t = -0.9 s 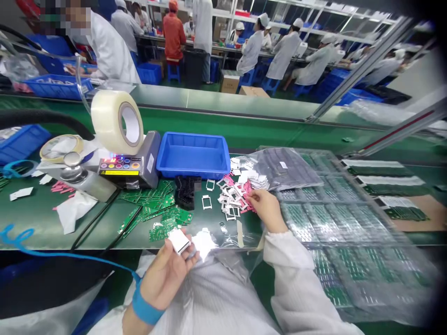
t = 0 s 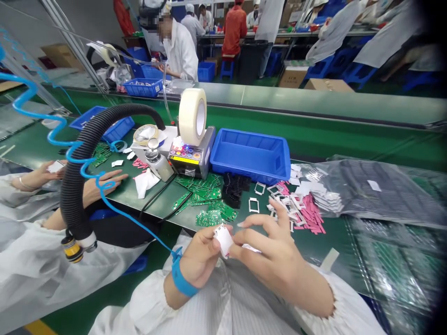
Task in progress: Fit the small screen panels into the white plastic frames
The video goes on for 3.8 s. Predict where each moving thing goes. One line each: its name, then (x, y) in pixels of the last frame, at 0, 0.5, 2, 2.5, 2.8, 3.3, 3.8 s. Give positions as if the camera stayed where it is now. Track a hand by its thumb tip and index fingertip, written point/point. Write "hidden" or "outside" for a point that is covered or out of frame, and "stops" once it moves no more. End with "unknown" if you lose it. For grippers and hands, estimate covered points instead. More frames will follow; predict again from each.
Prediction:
white plastic frame with screen: (223, 240) (209, 231) (109, 250) (173, 225) (178, 225) (181, 225) (174, 215)
white backing sheet: (223, 240) (209, 231) hidden hidden hidden hidden hidden
pink connector strip: (262, 230) (219, 236) hidden hidden hidden hidden hidden
left hand: (218, 238)/(229, 228) (203, 233)/(212, 217) (106, 254)/(107, 238) (170, 224)/(179, 216) (174, 226)/(182, 214) (178, 224)/(181, 214) (177, 219)/(182, 214)
right hand: (240, 239)/(232, 252) (217, 238)/(220, 231) (190, 171)/(191, 177) (172, 238)/(174, 248) (186, 221)/(187, 231) (190, 215)/(193, 225) (170, 259)/(170, 219)

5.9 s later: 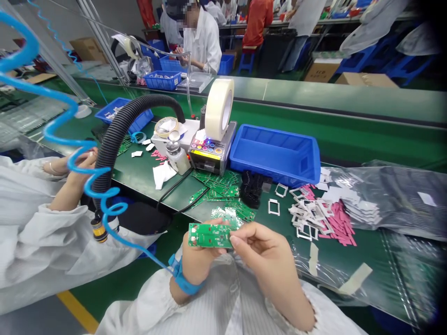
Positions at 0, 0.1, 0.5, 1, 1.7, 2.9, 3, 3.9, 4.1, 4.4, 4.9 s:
green circuit board: (212, 235) (211, 233) (210, 231) (283, 175) (333, 140) (369, 153) (369, 153) hidden hidden hidden hidden
white plastic frame: (274, 207) (274, 207) (274, 207) (274, 207) (274, 207) (215, 242) (207, 238) (114, 242) (136, 255) (194, 288) (238, 283)
small dark screen panel: hidden hidden hidden hidden hidden hidden (261, 203) (111, 250) (138, 258) (214, 280) (265, 262)
right hand: (229, 235)/(231, 242) (230, 235)/(232, 242) (224, 235)/(225, 244) (301, 184)/(299, 185) (331, 146)/(336, 150) (257, 201)/(260, 203) (260, 200)/(263, 204) (102, 249)/(105, 251) (116, 286)/(112, 289) (217, 265)/(206, 270) (279, 257)/(280, 262)

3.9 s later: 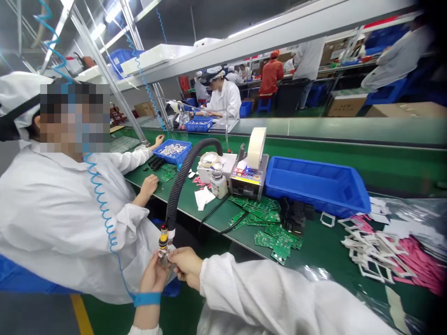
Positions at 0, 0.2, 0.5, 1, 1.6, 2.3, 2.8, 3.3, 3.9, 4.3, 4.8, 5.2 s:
white plastic frame: (163, 257) (186, 269) (254, 303) (301, 304) (302, 309) (296, 298) (275, 268) (284, 281) (297, 300) (310, 317) (300, 298) (273, 270)
small dark screen panel: (168, 260) (197, 266) (279, 283) (327, 270) (319, 267) (313, 262) (302, 249) (316, 257) (309, 254) (311, 260) (306, 256) (302, 246)
right hand: (162, 256)/(163, 260) (191, 280)/(189, 280) (278, 271)/(269, 274) (341, 271)/(343, 273) (326, 263)/(328, 268) (321, 258)/(319, 266) (322, 260)/(319, 263) (312, 271)/(301, 248) (316, 253)/(316, 252) (318, 253)/(319, 260) (321, 264)/(319, 272) (322, 266)/(324, 275)

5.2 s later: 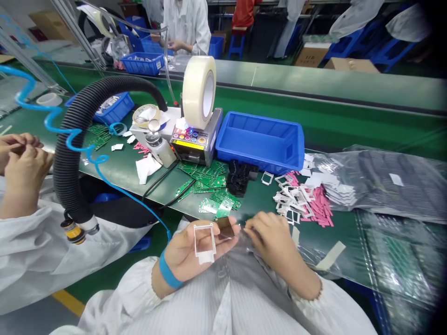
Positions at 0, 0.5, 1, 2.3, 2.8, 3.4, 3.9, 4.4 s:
white plastic frame: (204, 241) (215, 248) (218, 227) (224, 228) (221, 236) (224, 235) (225, 238) (225, 248)
small dark screen panel: (225, 228) (232, 235) (223, 225) (224, 228) (221, 235) (224, 234) (225, 237) (225, 247)
white backing sheet: hidden hidden hidden hidden hidden (326, 179) (244, 210) (234, 221)
left hand: (194, 224)/(215, 231) (206, 234)/(229, 234) (223, 235)/(218, 215) (217, 221)/(228, 217) (215, 227)/(228, 225) (217, 228)/(229, 225) (216, 235)/(238, 218) (216, 246)/(237, 235)
right hand: (250, 225)/(250, 231) (238, 239)/(238, 225) (226, 230)/(235, 224) (277, 189)/(276, 187) (269, 179)/(269, 183) (333, 170)/(335, 176) (255, 222)/(246, 217) (241, 224)/(229, 213)

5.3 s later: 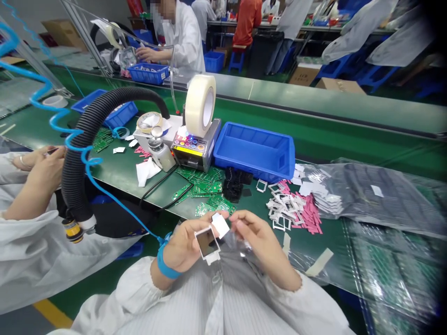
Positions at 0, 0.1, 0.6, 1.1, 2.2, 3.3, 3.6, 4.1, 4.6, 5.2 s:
white plastic frame: (207, 244) (211, 247) (215, 243) (220, 252) (229, 252) (224, 263) (218, 237) (128, 221) (102, 232) (181, 205)
small dark screen panel: (207, 243) (211, 246) (214, 241) hidden hidden hidden hidden (128, 221) (102, 232) (181, 204)
white backing sheet: (221, 225) (224, 228) (230, 245) (220, 251) (229, 253) (223, 264) (218, 238) hidden hidden hidden
pink connector strip: hidden hidden hidden hidden (245, 245) (230, 253) (227, 232) hidden hidden hidden
left hand: (198, 242)/(217, 237) (202, 245)/(221, 242) (207, 228)/(228, 237) (219, 242)/(233, 245) (226, 244)/(241, 239) (223, 250)/(233, 252) (217, 248)/(225, 223) (127, 224)/(130, 212) (99, 235)/(101, 223) (174, 202)/(182, 197)
right hand: (233, 220)/(227, 221) (231, 218)/(218, 222) (243, 248)/(232, 247) (233, 279)/(220, 258) (264, 241)/(260, 248) (230, 270)/(220, 245) (223, 246)/(223, 228) (199, 167)/(198, 171) (199, 160)/(196, 163) (180, 229)/(182, 232)

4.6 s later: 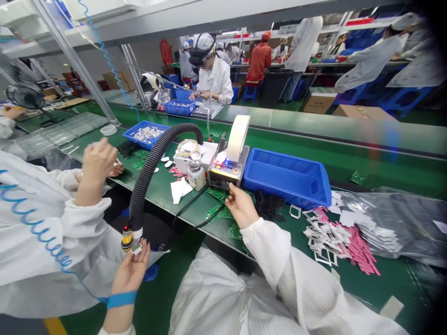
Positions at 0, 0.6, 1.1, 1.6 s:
white plastic frame: (136, 247) (227, 225) (251, 233) (251, 236)
small dark screen panel: (136, 246) (227, 224) (252, 234) (251, 237)
left hand: (134, 249)/(135, 237) (221, 221)/(227, 217) (245, 234)/(247, 223) (247, 236)/(248, 223)
right hand: (232, 183)/(229, 186) (233, 249)/(234, 253) (261, 239)/(260, 248) (262, 232)/(261, 240)

